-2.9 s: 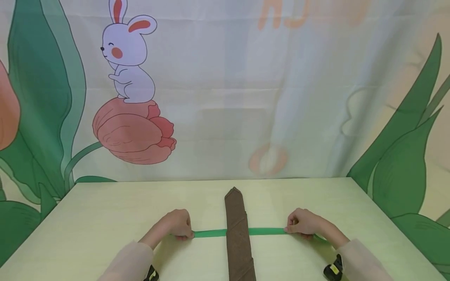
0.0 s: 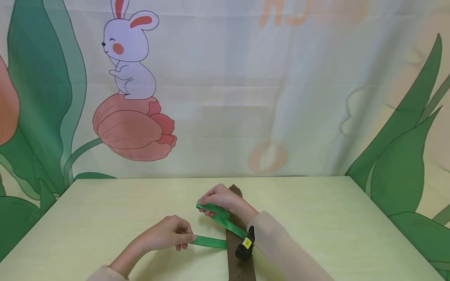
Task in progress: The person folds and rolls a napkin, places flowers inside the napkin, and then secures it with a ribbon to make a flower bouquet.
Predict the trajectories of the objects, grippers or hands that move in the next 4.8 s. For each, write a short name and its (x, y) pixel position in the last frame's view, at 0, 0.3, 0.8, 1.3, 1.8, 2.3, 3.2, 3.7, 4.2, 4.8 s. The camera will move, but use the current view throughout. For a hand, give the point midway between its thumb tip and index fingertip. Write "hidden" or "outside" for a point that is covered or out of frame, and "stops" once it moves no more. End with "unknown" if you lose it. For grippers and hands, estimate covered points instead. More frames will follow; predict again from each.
left hand: (196, 232) (196, 232) (196, 231) (215, 214) (245, 202) (266, 201) (244, 207) (226, 218) (222, 224) (214, 226)
right hand: (201, 199) (202, 197) (225, 195) (262, 209) (285, 221) (287, 221) (281, 216) (263, 216) (256, 223) (263, 223)

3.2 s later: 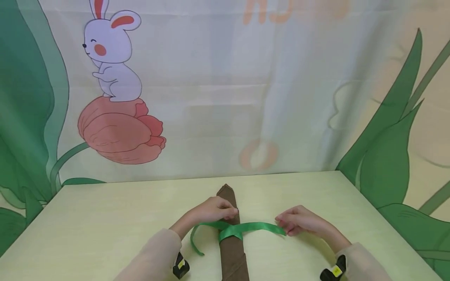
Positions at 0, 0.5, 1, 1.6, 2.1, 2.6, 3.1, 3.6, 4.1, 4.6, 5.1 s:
green satin ribbon: (231, 231) (229, 230) (229, 230) (230, 234) (230, 235) (230, 236) (229, 237) (228, 238) (227, 238) (226, 239) (223, 240)
left hand: (236, 207) (218, 218) (214, 225) (206, 226) (199, 226) (195, 225) (197, 223) (198, 227) (198, 231) (198, 236) (199, 241)
right hand: (273, 213) (255, 214) (248, 222) (256, 221) (264, 220) (266, 220) (266, 224) (260, 226) (250, 228) (242, 231) (236, 204)

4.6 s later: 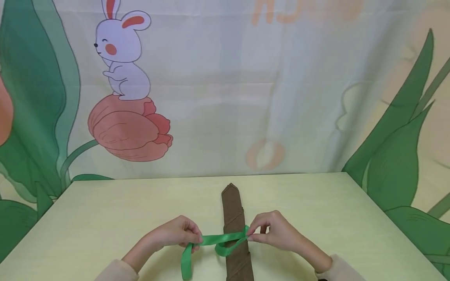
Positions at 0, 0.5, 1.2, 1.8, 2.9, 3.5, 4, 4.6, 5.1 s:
green satin ribbon: (232, 237) (229, 238) (228, 234) (228, 233) (228, 233) (228, 233) (227, 233) (228, 230) (226, 229)
left hand: (204, 234) (205, 238) (205, 224) (204, 223) (204, 223) (205, 223) (205, 222) (207, 213) (207, 213)
right hand: (247, 230) (241, 203) (232, 200) (231, 200) (230, 201) (229, 208) (235, 215) (229, 215) (234, 221)

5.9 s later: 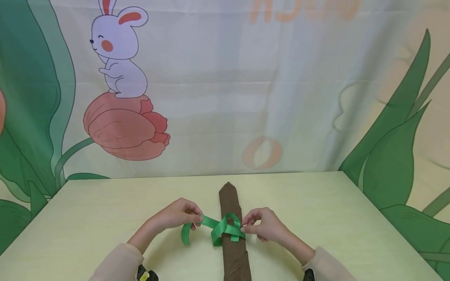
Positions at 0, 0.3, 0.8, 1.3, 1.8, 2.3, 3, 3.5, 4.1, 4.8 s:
green satin ribbon: (224, 227) (224, 227) (224, 228) (224, 230) (227, 233) (229, 235) (233, 236) (233, 237) (233, 236) hidden
left hand: (204, 214) (204, 215) (205, 215) (205, 215) (202, 218) (198, 221) (194, 228) (188, 234) (187, 232) unknown
right hand: (241, 222) (240, 233) (236, 234) (235, 234) (248, 238) (264, 236) (286, 228) (296, 229) (293, 229) unknown

